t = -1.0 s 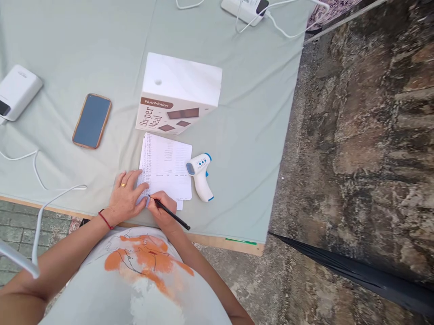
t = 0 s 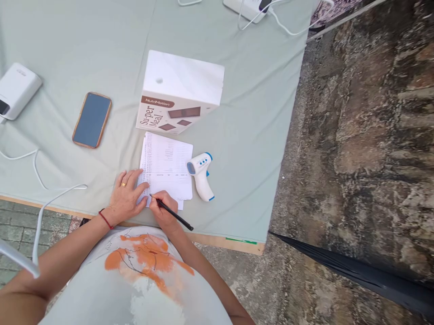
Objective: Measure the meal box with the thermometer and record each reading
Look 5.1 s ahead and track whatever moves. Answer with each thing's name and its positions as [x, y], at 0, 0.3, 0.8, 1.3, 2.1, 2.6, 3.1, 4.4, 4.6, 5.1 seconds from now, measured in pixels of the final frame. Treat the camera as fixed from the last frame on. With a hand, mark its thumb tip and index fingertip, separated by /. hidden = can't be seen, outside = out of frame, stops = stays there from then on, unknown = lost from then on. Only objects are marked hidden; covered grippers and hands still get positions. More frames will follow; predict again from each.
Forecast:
black pen: [172, 213] [172, 213] [174, 213] [175, 214] [157, 190] stops
white and blue infrared thermometer: [201, 174] [201, 174] [201, 174] [201, 174] [195, 170] [174, 140] [172, 141] [200, 172] [193, 167] [198, 179]
white Super Meal box: [180, 93] [180, 93] [180, 93] [180, 93] [171, 95] [165, 97] [165, 95] [168, 85] [167, 83] [175, 83]
right hand: [154, 198]/[151, 200] [153, 198]/[151, 200] [156, 198]/[152, 200] [157, 199]/[153, 200] [189, 182]/[201, 171] [173, 151]/[166, 153] [167, 150]/[162, 149] [187, 177]/[185, 172] [185, 178]/[192, 168] [171, 184]/[175, 178]

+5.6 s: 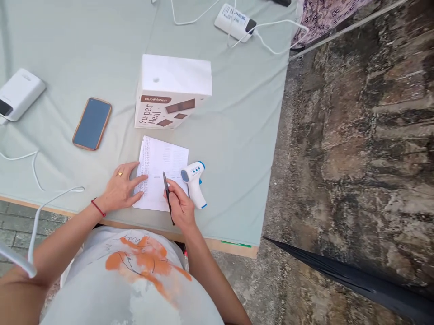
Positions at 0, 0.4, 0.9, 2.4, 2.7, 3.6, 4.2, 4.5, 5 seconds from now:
black pen: [168, 199] [180, 210] [173, 215] [169, 216] [169, 215] [170, 215] [171, 215] [177, 217] [160, 191]
left hand: [143, 192]/[147, 178] [144, 194]/[148, 179] [145, 198]/[148, 179] [144, 197]/[146, 178] [144, 198]/[146, 178] [144, 197]/[147, 178] [144, 197]/[147, 179] [143, 198]/[147, 179] [139, 149]/[131, 124]
right hand: [169, 192]/[161, 184] [164, 201]/[158, 195] [152, 202]/[153, 204] [152, 201]/[150, 205] [152, 202]/[150, 206] [153, 202]/[151, 205] [154, 202]/[152, 206] [162, 199]/[158, 197] [180, 191]/[179, 179]

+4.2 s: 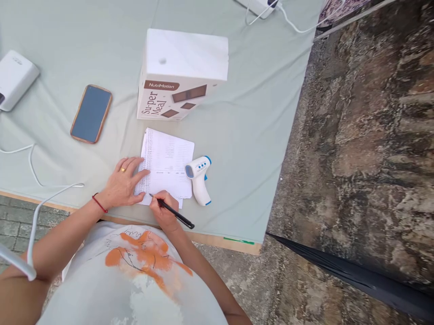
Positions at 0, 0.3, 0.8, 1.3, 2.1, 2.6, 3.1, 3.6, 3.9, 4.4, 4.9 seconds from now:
black pen: [173, 211] [179, 214] [162, 187] [162, 187] [162, 187] [162, 187] [162, 187] [162, 187] [162, 187] [167, 189] [182, 214]
white and blue infrared thermometer: [198, 178] [198, 178] [194, 172] [202, 153] [189, 104] [189, 101] [202, 148] [193, 170] [194, 175] [196, 181] [196, 181]
white Super Meal box: [182, 75] [182, 75] [182, 75] [167, 71] [170, 77] [171, 74] [178, 73] [188, 86] stops
left hand: [145, 193]/[148, 173] [144, 193]/[148, 173] [140, 142]/[131, 115] [142, 105]/[137, 94] [143, 106]/[142, 100] [144, 106]/[142, 100] [148, 115]/[140, 93] unknown
right hand: [155, 198]/[153, 201] [163, 195]/[160, 192] [183, 186]/[182, 174] [193, 163]/[188, 159] [185, 112]/[174, 113] [184, 109]/[174, 114] [189, 159]/[184, 152] [185, 180]/[193, 171] [186, 183]/[193, 177] [171, 188]/[164, 177] [161, 196]/[158, 192]

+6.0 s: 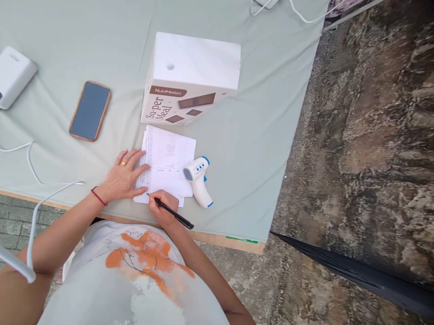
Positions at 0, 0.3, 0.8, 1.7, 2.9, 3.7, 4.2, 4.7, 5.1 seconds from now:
black pen: [172, 211] [174, 212] [175, 211] [178, 211] [169, 203] [167, 199] stops
white and blue infrared thermometer: [197, 180] [197, 180] [197, 180] [197, 180] [197, 180] [189, 171] [188, 160] [179, 135] [174, 129]
white Super Meal box: [190, 79] [190, 79] [190, 79] [190, 79] [190, 79] [164, 75] [165, 87] stops
left hand: [148, 188]/[148, 168] [148, 188]/[148, 168] [147, 188]/[148, 168] [148, 188]/[148, 168] [144, 185]/[145, 169] [142, 108]/[130, 92] [141, 108]/[139, 99] [140, 111]/[139, 97] [143, 111]/[138, 95]
right hand: [154, 196]/[150, 200] [154, 195]/[150, 200] [155, 196]/[151, 199] [157, 196]/[153, 199] [171, 194]/[162, 180] [181, 178]/[195, 165] [182, 167]/[185, 157] [172, 140]/[167, 140] [167, 134]/[171, 125]

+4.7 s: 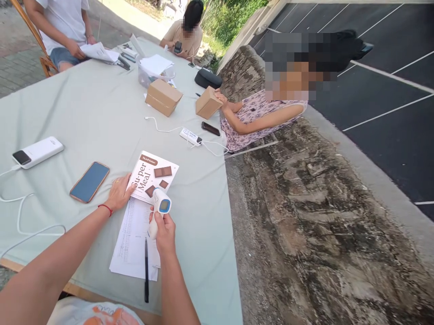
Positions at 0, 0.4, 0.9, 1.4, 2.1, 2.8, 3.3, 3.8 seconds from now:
black pen: [146, 270] [146, 270] [146, 270] [146, 270] [146, 270] [152, 257] [164, 216] [158, 208]
white and blue infrared thermometer: [159, 209] [156, 203] [156, 203] [163, 207] [181, 229] [181, 238] stops
left hand: [134, 184]/[134, 174] [136, 184]/[134, 173] [135, 184]/[134, 173] [139, 188]/[132, 171] [136, 185]/[132, 173] [140, 216]/[139, 196] [139, 218]/[138, 202] [139, 219]/[137, 203]
right hand: [154, 211]/[151, 209] [151, 205]/[155, 198] [151, 205]/[154, 202] [156, 211]/[155, 208] [177, 232]/[184, 227] [157, 243]/[151, 237] [152, 206]/[148, 202] [145, 202]/[144, 204]

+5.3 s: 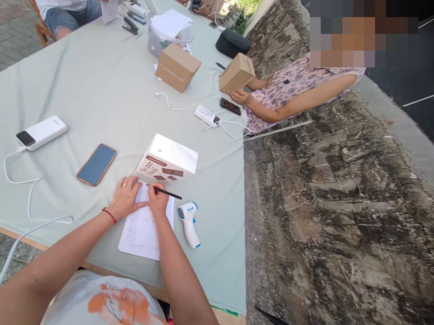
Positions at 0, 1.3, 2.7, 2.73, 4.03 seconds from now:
black pen: [165, 191] [164, 191] [166, 192] [167, 193] [147, 214]
white Super Meal box: [167, 160] [167, 160] [167, 160] [167, 160] [158, 158]
right hand: [151, 185]/[150, 188] [151, 186]/[150, 188] [153, 187]/[152, 189] [154, 187]/[152, 188] [166, 169]/[166, 162]

